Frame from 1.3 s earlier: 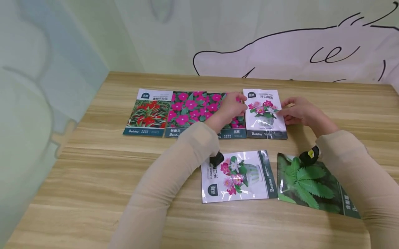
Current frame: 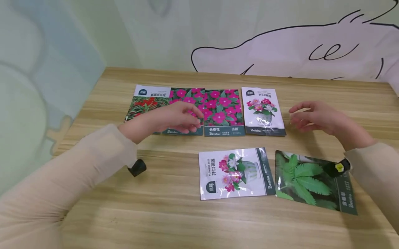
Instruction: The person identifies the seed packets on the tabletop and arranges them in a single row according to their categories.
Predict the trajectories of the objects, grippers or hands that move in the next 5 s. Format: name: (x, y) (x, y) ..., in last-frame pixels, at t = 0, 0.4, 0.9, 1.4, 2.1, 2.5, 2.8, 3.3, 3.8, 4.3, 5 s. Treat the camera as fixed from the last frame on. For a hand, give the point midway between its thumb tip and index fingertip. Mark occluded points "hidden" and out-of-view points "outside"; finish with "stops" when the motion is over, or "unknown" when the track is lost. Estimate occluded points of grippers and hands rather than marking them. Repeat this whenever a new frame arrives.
white lotus seed packet: (237, 173) (237, 173) (237, 173) (237, 173) (238, 174) (236, 166) (236, 168) (240, 169) (244, 129) (253, 108) (283, 100)
left hand: (194, 120) (185, 147) (187, 158) (191, 161) (195, 157) (200, 151) (206, 141) (213, 135) (217, 119) (230, 108) (259, 99)
right hand: (280, 114) (277, 136) (267, 151) (260, 155) (263, 159) (259, 156) (252, 163) (245, 167) (246, 133) (256, 111) (283, 93)

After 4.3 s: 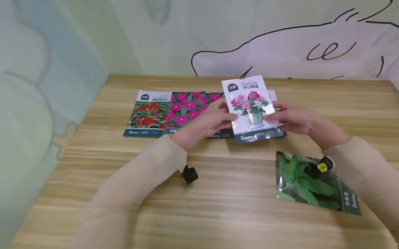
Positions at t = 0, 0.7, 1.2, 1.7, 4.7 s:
white lotus seed packet: (252, 109) (282, 100) (294, 103) (302, 108) (301, 112)
left hand: (229, 109) (258, 100) (270, 103) (278, 107) (262, 154)
right hand: (255, 112) (282, 93) (294, 97) (299, 103) (336, 158)

